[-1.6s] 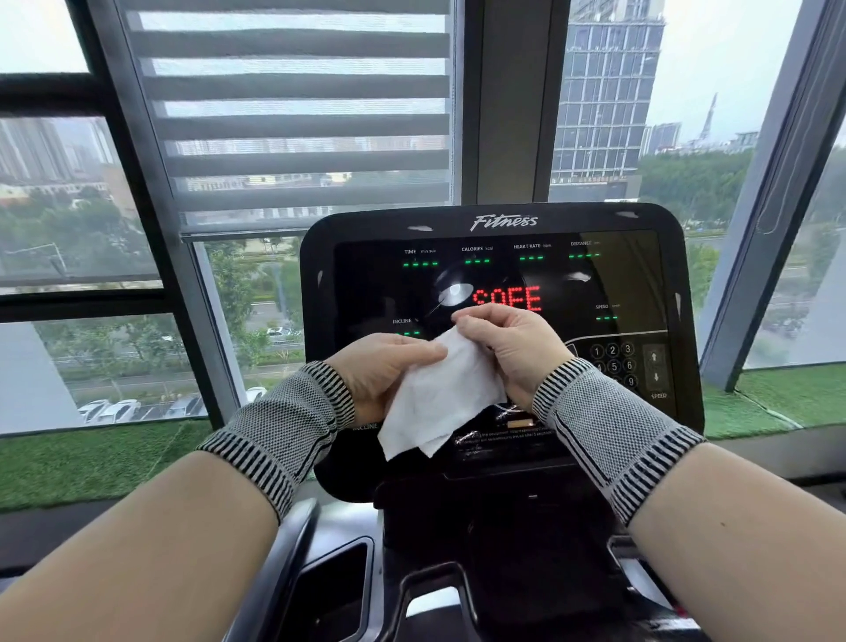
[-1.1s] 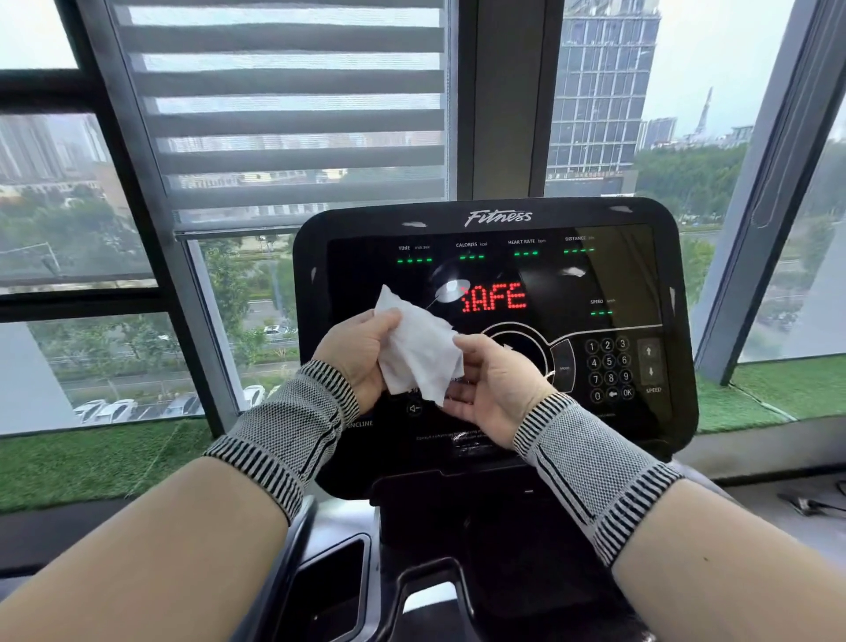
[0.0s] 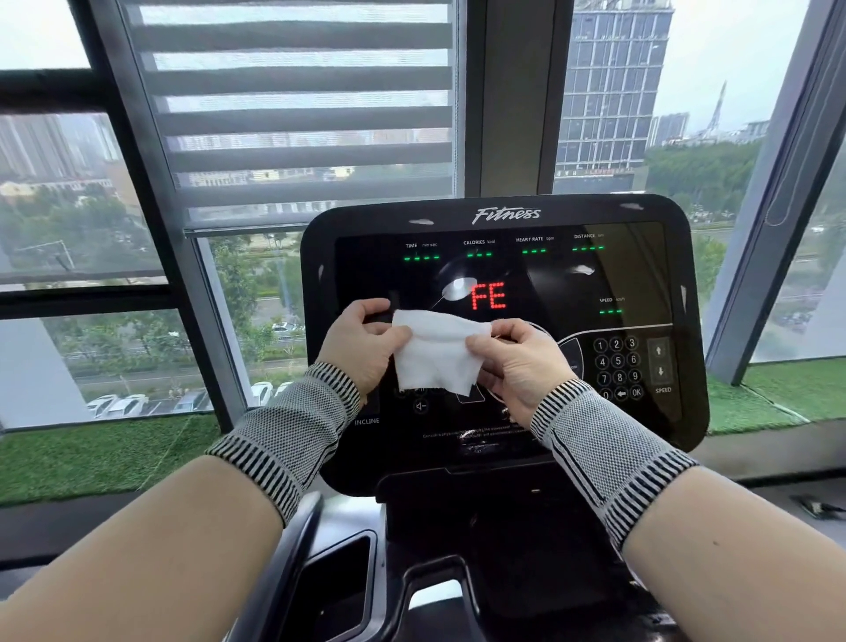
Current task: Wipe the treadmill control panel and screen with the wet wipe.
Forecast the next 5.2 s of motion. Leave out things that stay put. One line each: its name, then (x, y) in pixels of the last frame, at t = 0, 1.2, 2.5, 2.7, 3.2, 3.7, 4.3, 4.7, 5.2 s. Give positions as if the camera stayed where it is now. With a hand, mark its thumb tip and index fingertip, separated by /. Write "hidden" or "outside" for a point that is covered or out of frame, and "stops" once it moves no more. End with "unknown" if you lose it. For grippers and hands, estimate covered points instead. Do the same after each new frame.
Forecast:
white wet wipe: (436, 351) (440, 351) (444, 292) (422, 313) (426, 310) (401, 327) (388, 247) (397, 243) (457, 246)
left hand: (406, 330)/(391, 307) (436, 346)/(442, 337) (391, 348)/(394, 307) (384, 356)/(386, 310) (384, 354)/(388, 310) (372, 341)/(379, 299) (368, 325)/(375, 274) stops
right hand: (463, 341)/(477, 328) (444, 348)/(448, 335) (450, 307)/(446, 300) (432, 341)/(422, 327) (442, 367)/(433, 327) (418, 395)/(404, 343) (394, 286)/(383, 245) (407, 288)/(399, 240) (437, 297)/(452, 243)

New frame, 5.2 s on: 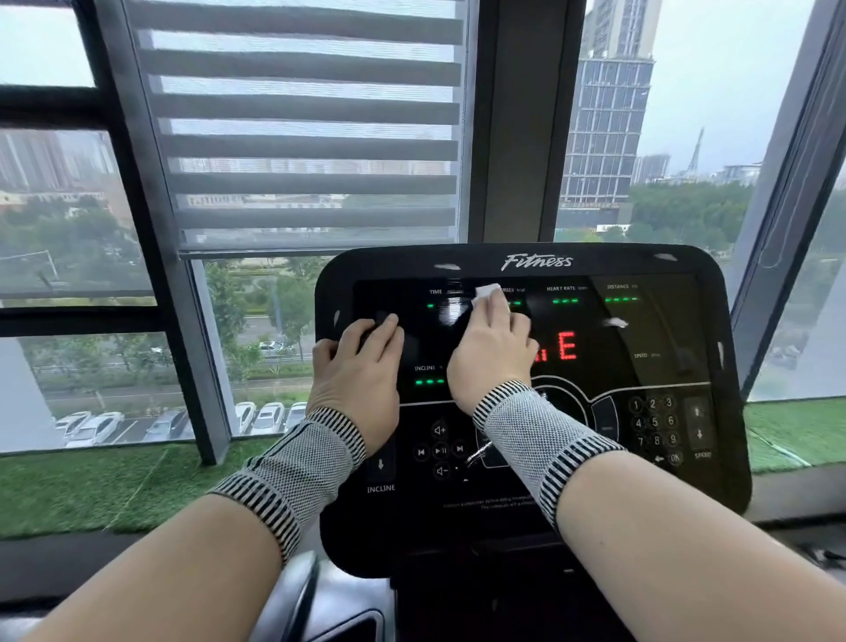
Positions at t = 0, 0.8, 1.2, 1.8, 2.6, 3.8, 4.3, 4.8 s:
white wet wipe: (486, 295) (468, 341) (441, 325) (482, 348) (498, 340) (530, 298) (528, 327) (538, 328)
left hand: (385, 381)/(393, 325) (386, 402)/(393, 348) (375, 391)/(378, 334) (414, 409)/(418, 357) (430, 400)/(422, 364) (445, 365)/(447, 319) (456, 369)/(461, 322) (456, 377)/(463, 329)
right hand: (463, 350)/(480, 291) (464, 399)/(463, 343) (441, 381)/(442, 321) (478, 408)/(475, 352) (495, 399)/(490, 349) (506, 347)/(529, 292) (515, 378)/(527, 321) (520, 382)/(533, 324)

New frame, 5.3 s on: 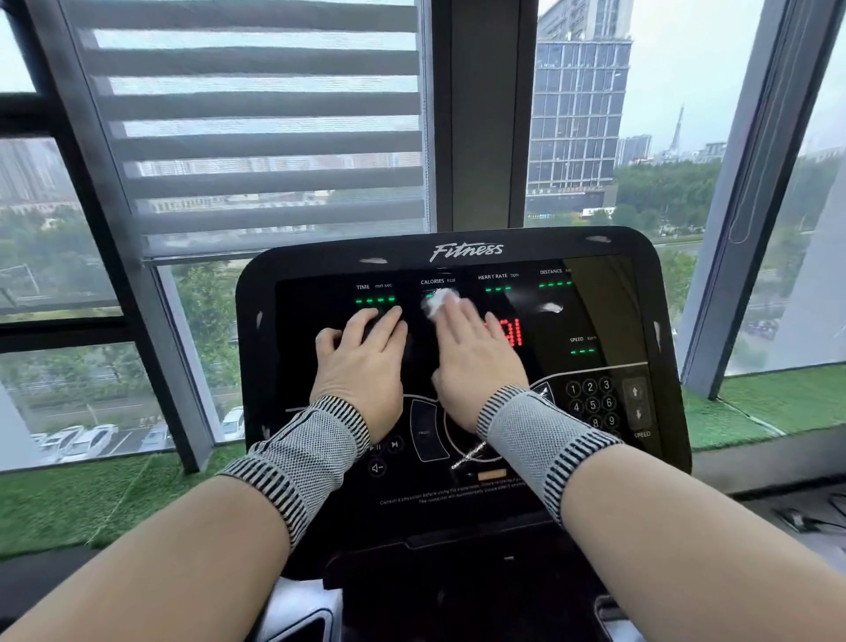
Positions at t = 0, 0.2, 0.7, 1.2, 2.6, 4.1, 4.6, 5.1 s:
white wet wipe: (440, 302) (433, 346) (441, 365) (480, 275) (493, 338) (579, 343) (572, 344) (623, 298)
left hand: (389, 374)/(396, 324) (399, 370)/(408, 318) (411, 373)/(420, 321) (418, 362)/(423, 309) (437, 396)/(445, 346) (484, 416)/(493, 368) (533, 401)/(545, 353) (585, 368)/(597, 319)
right hand: (436, 355)/(442, 295) (445, 400)/(439, 338) (454, 420)/(441, 359) (470, 321)/(479, 266) (478, 396)/(492, 332) (555, 392)/(571, 339) (569, 399)/(570, 339) (610, 345)/(622, 293)

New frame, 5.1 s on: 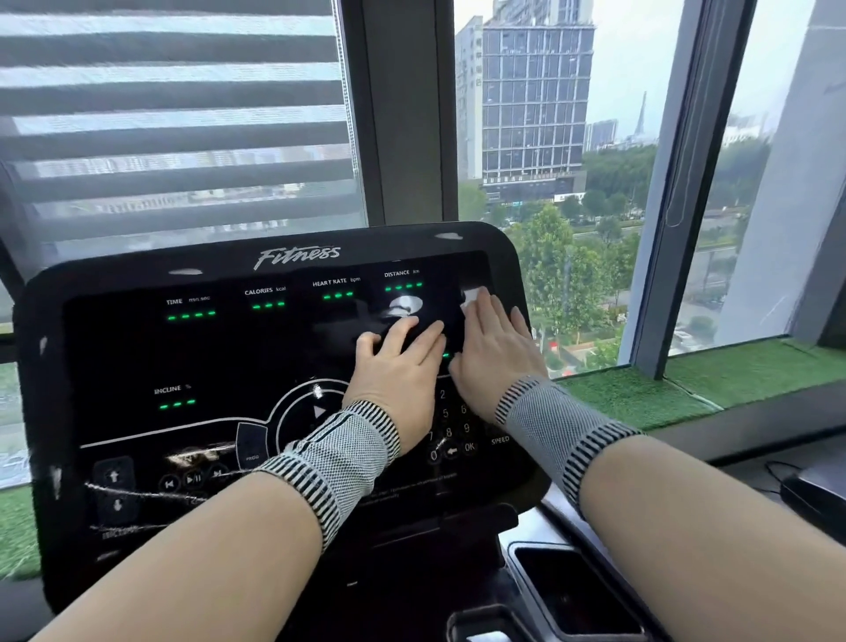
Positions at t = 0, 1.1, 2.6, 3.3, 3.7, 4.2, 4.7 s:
white wet wipe: (472, 298) (422, 260) (452, 278) (428, 284) (395, 294) (409, 308) (381, 314)
left hand: (428, 376)/(443, 322) (371, 349)/(368, 292) (378, 386)/(373, 334) (380, 388)/(375, 326) (378, 384)/(376, 322) (352, 402)/(349, 349) (351, 409)/(348, 355)
right hand: (458, 348)/(474, 293) (405, 312)/(409, 258) (445, 328)/(453, 283) (421, 337)/(429, 289) (394, 351)/(391, 299) (413, 359)/(408, 310) (386, 371)/(378, 318)

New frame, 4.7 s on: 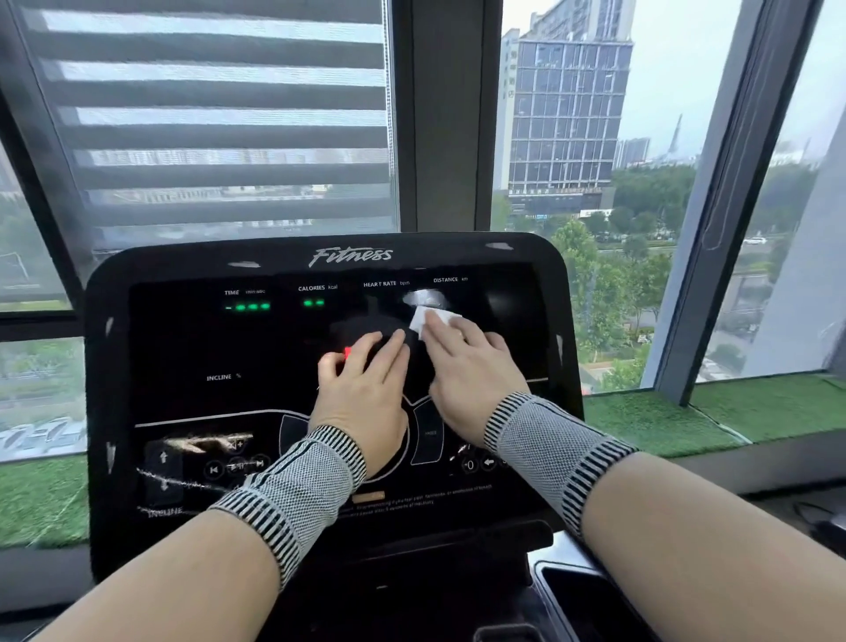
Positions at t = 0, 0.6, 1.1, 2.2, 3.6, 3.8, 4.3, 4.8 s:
white wet wipe: (428, 319) (439, 299) (434, 341) (476, 340) (521, 276) (524, 343) (439, 279) (440, 315)
left hand: (391, 411)/(390, 358) (386, 399)/(377, 353) (387, 403)/(380, 352) (394, 407)/(389, 366) (429, 388)/(430, 336) (428, 387)/(430, 335) (396, 375)/(391, 317) (401, 381)/(398, 326)
right hand: (430, 376)/(424, 323) (435, 350)/(432, 299) (447, 386)/(440, 362) (479, 353)/(479, 352) (500, 324)/(525, 271) (502, 397)/(528, 343) (425, 339)/(441, 273) (430, 380)/(439, 310)

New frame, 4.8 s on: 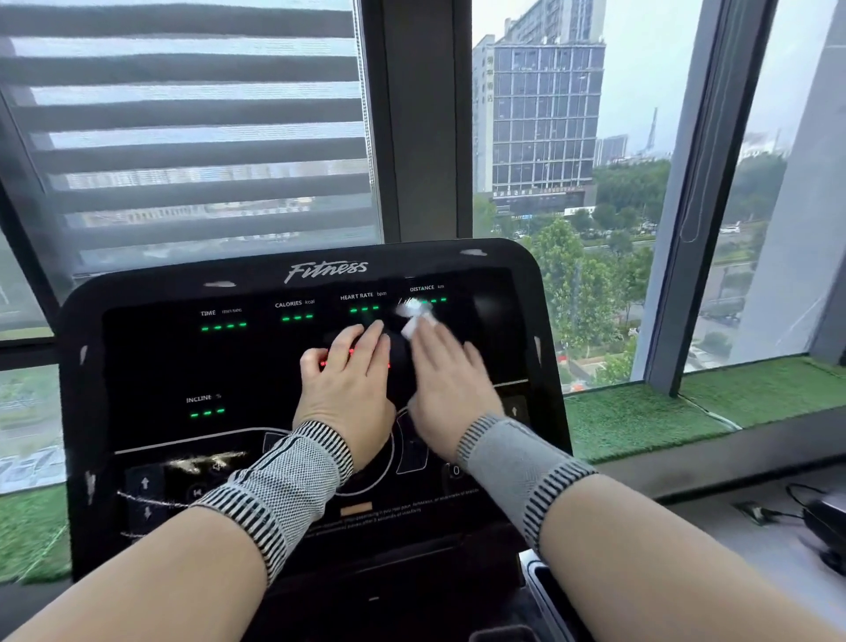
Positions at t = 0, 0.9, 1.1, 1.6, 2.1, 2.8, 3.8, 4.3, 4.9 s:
white wet wipe: (418, 324) (535, 387) (564, 449) (544, 439) (552, 438) (553, 413) (543, 378) (544, 387) (541, 359)
left hand: (382, 392)/(377, 336) (464, 451)/(461, 408) (505, 504)/(505, 462) (524, 505)/(516, 459) (527, 507)/(529, 448) (529, 480)/(532, 425) (525, 446)/(526, 394) (519, 454)/(525, 399) (522, 425)/(521, 375)
right hand: (411, 389)/(417, 319) (546, 409)/(546, 399) (576, 468)/(575, 462) (566, 460)/(556, 455) (568, 454)/(552, 450) (566, 420)/(563, 424) (551, 391)/(557, 394) (555, 395)/(552, 399) (547, 371)/(551, 376)

